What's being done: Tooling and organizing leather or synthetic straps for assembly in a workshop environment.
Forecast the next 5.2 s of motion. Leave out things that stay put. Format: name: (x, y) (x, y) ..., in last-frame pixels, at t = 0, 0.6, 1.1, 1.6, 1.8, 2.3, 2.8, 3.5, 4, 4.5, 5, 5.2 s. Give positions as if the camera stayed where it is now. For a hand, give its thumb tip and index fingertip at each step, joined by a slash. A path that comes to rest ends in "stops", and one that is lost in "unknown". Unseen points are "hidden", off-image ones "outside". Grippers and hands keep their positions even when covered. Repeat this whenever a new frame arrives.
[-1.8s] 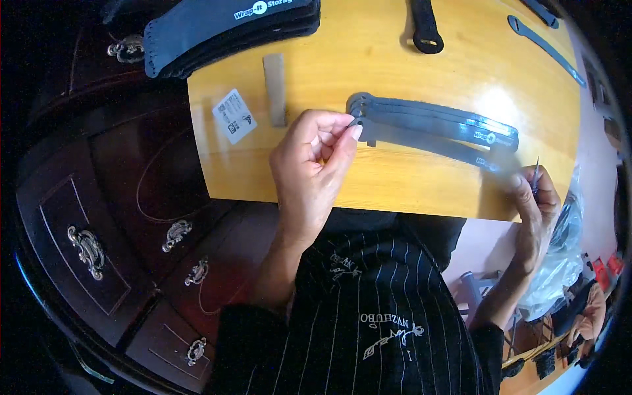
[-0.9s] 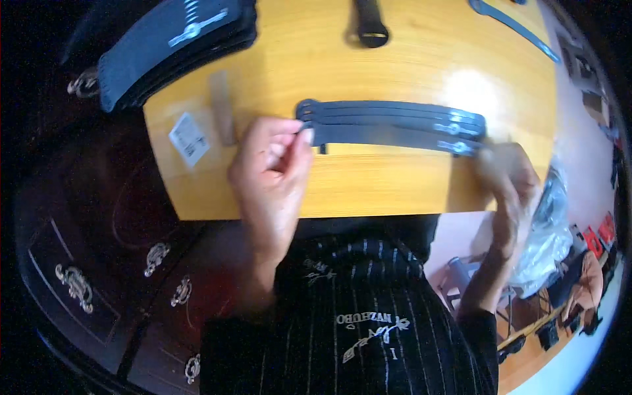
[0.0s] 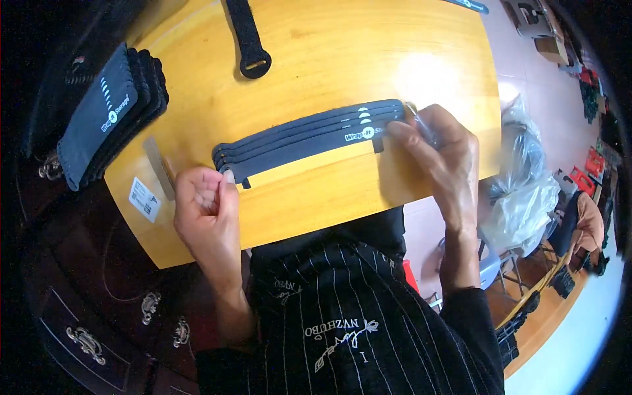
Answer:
small metal pick tool: (422, 124) (428, 107) (344, 117) outside outside (416, 175) (426, 181) (452, 139) (448, 128) (438, 134) (434, 128) (431, 128)
gray logo strap: outside outside outside outside (437, 9) (405, 180) (326, 196) (311, 159) (311, 152) stops
left hand: (228, 174)/(218, 178) (229, 175)/(224, 176) (276, 147)/(267, 144) (267, 158)/(258, 153) (266, 157)/(260, 149) (280, 185)/(267, 167) (250, 210)/(245, 202) (238, 175)/(227, 172) (241, 172)/(231, 170) (234, 179)/(224, 177) stops
right hand: (397, 127)/(413, 135) (396, 118)/(407, 119) (332, 129)/(361, 123) outside (418, 2)/outside (405, 188)/(413, 174) (410, 195)/(419, 188) (424, 151)/(432, 154) (428, 139)/(426, 134) (406, 134)/(418, 144) (402, 131)/(414, 141) (401, 131)/(412, 139)

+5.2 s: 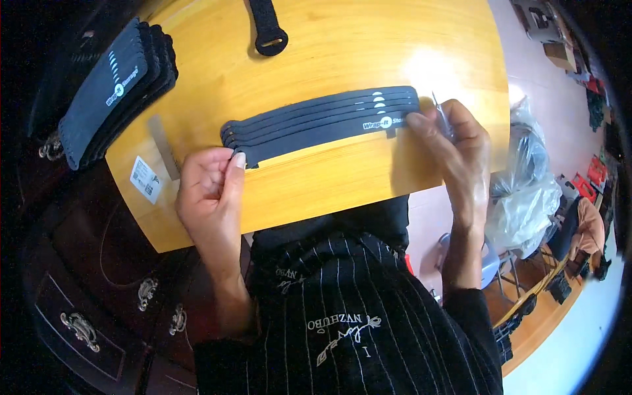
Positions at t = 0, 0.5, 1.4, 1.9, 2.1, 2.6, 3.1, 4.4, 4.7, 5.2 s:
small metal pick tool: (442, 118) (442, 106) (401, 86) (289, 17) (299, 21) (406, 230) (471, 236) (424, 238) (422, 236) (401, 216)
bunch of dark straps: (263, 12) (263, 12) (263, 12) outside outside (367, 182) (399, 238) (362, 295) (357, 304) (356, 304)
left hand: (237, 160)/(227, 155) (246, 155)/(235, 154) (256, 137)/(247, 135) (258, 145)/(253, 139) (254, 163)/(258, 150) (398, 210)/(406, 176) (427, 235)/(432, 196) (414, 245)/(411, 224) (401, 238)/(401, 236) (381, 220)/(396, 240)
right hand: (413, 118)/(423, 127) (417, 115)/(423, 119) (383, 87)/(401, 106) (269, 34)/(315, 26) (288, 35)/(324, 28) (404, 219)/(438, 211) (473, 250)/(476, 237) (431, 255)/(428, 234) (428, 253)/(422, 230) (410, 233)/(397, 206)

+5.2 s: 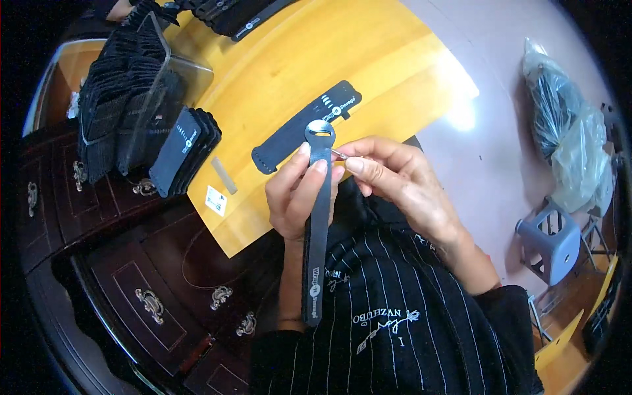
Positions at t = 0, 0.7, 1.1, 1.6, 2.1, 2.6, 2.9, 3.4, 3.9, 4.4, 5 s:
small metal pick tool: (342, 156) (339, 142) (345, 138) (344, 132) (364, 135) (364, 143) (387, 148) (380, 120) hidden hidden hidden
bunch of dark straps: (318, 223) (317, 220) (321, 218) (320, 216) (303, 215) (270, 155) (288, 108) (277, 114) (294, 88) (371, 77) (334, 131)
left hand: (336, 166)/(323, 163) (339, 158)/(328, 161) (335, 157)/(328, 159) (336, 153)/(331, 156) (341, 162)/(329, 162) (371, 148)/(352, 127) (380, 154)/(372, 130) (382, 145)/(390, 167) (343, 148)/(353, 119) (363, 129)/(393, 144) (324, 206)/(349, 215)
right hand: (352, 164)/(341, 152) (352, 149)/(340, 147) (357, 144)/(352, 130) (353, 140)/(349, 131) (371, 142)/(360, 119) (392, 156)/(384, 142) (404, 157)/(390, 150) (404, 133)/(394, 117) (392, 130)/(373, 110) (383, 141)/(374, 114) outside

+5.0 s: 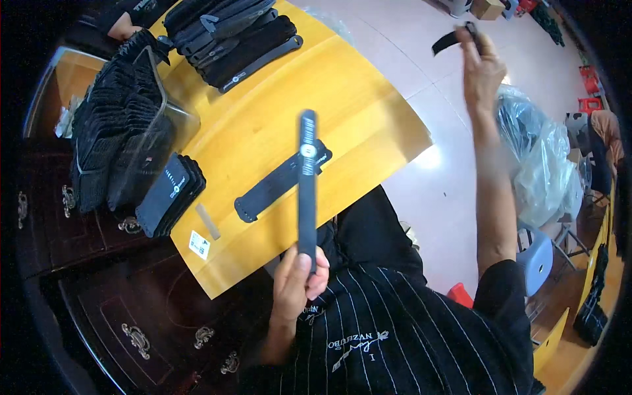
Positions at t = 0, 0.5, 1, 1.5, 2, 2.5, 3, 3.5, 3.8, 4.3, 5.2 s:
small metal pick tool: hidden (300, 90) (291, 97) (318, 214) (313, 224) (314, 225) (305, 222) (304, 219) (308, 218) (304, 208) (322, 213)
bunch of dark straps: (307, 192) (255, 186) (226, 210) (247, 218) (250, 231) (252, 253) (285, 284) (303, 282) (321, 279) (264, 282) (247, 229)
gray logo strap: (456, 38) (339, 75) (319, 82) stops
left hand: (300, 254)/(322, 260) (266, 227)/(296, 220) (286, 234)/(286, 210) (270, 214)/(272, 194) (270, 226)/(281, 202) (287, 230)/(274, 211) (314, 240)/(290, 232) (317, 244)/(300, 237) (320, 245)/(309, 237) (308, 243)/(286, 233) (330, 214)/(320, 209)
right hand: (457, 31)/(462, 38) (313, 96)/(317, 92) (290, 105)/(297, 90) (329, 224)/(333, 215) (327, 234)/(327, 225) (328, 231)/(325, 225) (319, 228)/(308, 224) (317, 225)/(308, 211) (319, 221)/(308, 213) (315, 214)/(306, 204) (347, 224)/(342, 216)

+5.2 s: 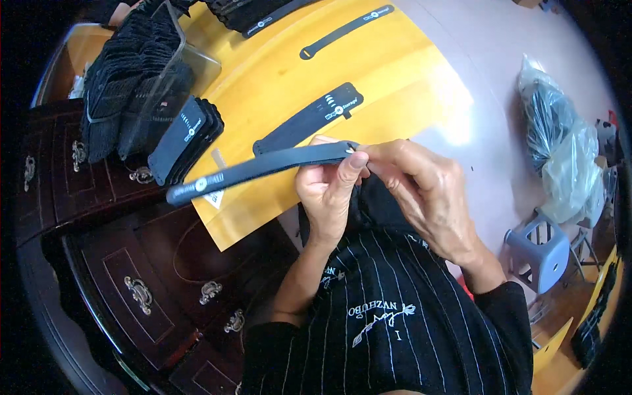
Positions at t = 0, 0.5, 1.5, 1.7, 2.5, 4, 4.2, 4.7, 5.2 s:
small metal pick tool: (354, 152) (373, 155) (415, 128) (385, 119) hidden (355, 135) (372, 121) (349, 159) (351, 158)
bunch of dark straps: (267, 165) (265, 163) (312, 114) (337, 101) (366, 139) (282, 131) (290, 163) (285, 164) (285, 179)
gray logo strap: hidden hidden hidden hidden (507, 32) (378, 50) stops
left hand: (362, 154)/(350, 150) (368, 156)/(372, 160) (352, 153)/(359, 183) (382, 166)/(394, 175) (364, 193)/(381, 210) (292, 149)/(315, 127) (316, 161)/(325, 136) (313, 153)/(314, 131) (322, 162)/(310, 135)
right hand: (381, 167)/(375, 158) (390, 159)/(379, 153) (394, 171)/(397, 90) (374, 141)/(363, 116) (518, 24)/(518, 24) (351, 154)/(351, 164) (366, 132)/(369, 155) (368, 169)/(361, 159) (369, 165)/(362, 158)

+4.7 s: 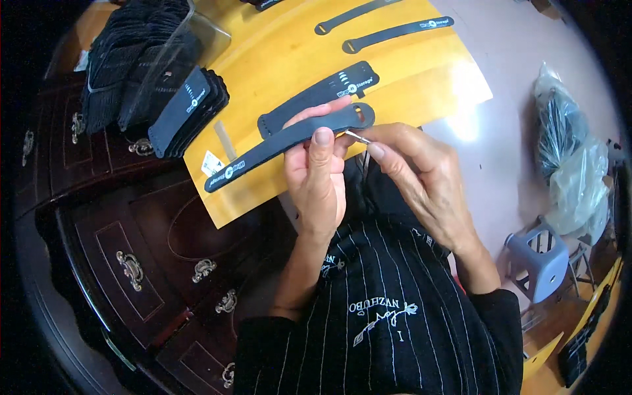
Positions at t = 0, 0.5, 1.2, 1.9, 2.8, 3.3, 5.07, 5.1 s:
bunch of dark straps: (288, 138) (287, 154) (304, 190) (337, 211) (348, 225) (266, 134) (382, 117) (396, 124)
left hand: (320, 127)/(323, 105) (329, 137)/(319, 109) (352, 147)/(336, 131) (358, 170)/(349, 153) (372, 189)/(370, 167) (340, 138)/(328, 124) (417, 170)/(417, 177) (425, 179)/(420, 191)
right hand: (379, 150)/(372, 140) (381, 146)/(374, 138) (375, 141)/(361, 146) (366, 147)/(365, 132) (381, 147)/(381, 137) (392, 156)/(388, 140) (444, 123)/(435, 114) (456, 114)/(447, 107)

